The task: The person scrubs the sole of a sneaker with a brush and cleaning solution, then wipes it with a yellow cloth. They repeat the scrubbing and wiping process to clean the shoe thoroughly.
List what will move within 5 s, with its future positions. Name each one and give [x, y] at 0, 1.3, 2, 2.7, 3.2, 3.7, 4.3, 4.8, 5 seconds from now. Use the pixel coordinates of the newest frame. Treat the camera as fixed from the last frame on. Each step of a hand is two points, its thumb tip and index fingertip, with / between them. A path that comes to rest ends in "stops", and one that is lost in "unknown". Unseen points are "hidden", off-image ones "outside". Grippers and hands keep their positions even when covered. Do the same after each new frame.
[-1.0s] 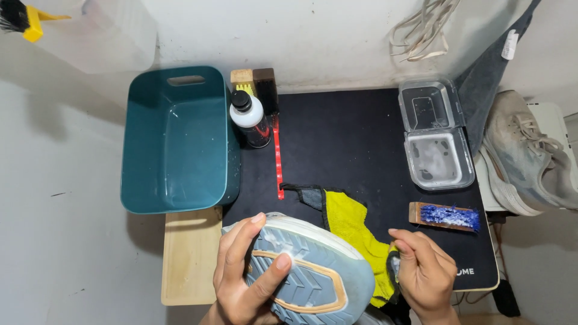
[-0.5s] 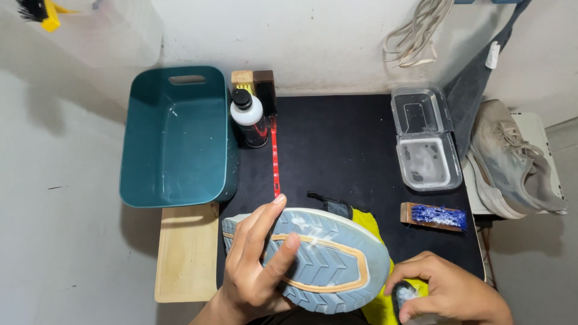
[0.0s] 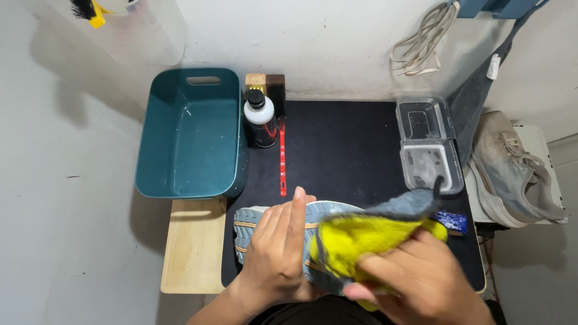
sneaker with blue-gray and orange sole: [305, 239] [298, 253] [300, 252] [312, 241] [333, 247] [333, 250] [334, 284] [324, 267] [314, 261]
yellow and gray cloth: [375, 237] [432, 265] [357, 242] [377, 227] [410, 241] [412, 259] [388, 267] [402, 281] [361, 260]
left hand: [340, 272]/[300, 195] [306, 272]/[258, 193] [309, 271]/[275, 202] [332, 264]/[294, 199] [355, 268]/[306, 209] [363, 288]/[299, 208] outside/[302, 244] [340, 289]/[294, 233] [319, 290]/[296, 226]
right hand: [349, 291]/[363, 267] [474, 253]/[454, 240] [409, 237]/[371, 257] [423, 258]/[374, 227] [430, 174]/[404, 208] [457, 239]/[445, 215] [403, 246]/[380, 230] [405, 289]/[427, 278] [332, 307]/[323, 279]

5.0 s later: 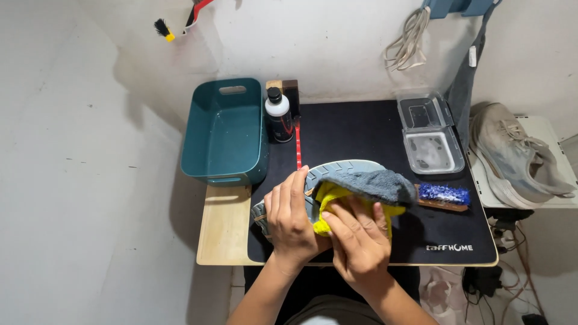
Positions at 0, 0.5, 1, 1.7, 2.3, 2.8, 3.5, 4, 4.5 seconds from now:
sneaker with blue-gray and orange sole: [318, 191] [318, 194] [321, 198] [329, 190] [335, 186] [329, 185] [311, 185] [336, 195] [321, 192]
yellow and gray cloth: [357, 197] [378, 255] [369, 171] [402, 183] [389, 187] [382, 147] [364, 151] [393, 173] [379, 61]
left hand: [321, 209]/[304, 169] [329, 214]/[285, 169] [338, 213]/[295, 177] [345, 202]/[297, 165] [353, 200]/[309, 167] [339, 198]/[318, 157] [332, 190]/[323, 161] [330, 215]/[329, 173] [325, 208]/[290, 172]
right hand: [335, 233]/[328, 214] [417, 252]/[398, 244] [366, 184]/[355, 164] [419, 161]/[408, 162] [384, 142]/[377, 161] [361, 183]/[360, 167] [337, 183]/[332, 167] [408, 138]/[407, 137] [398, 31]/[402, 25]

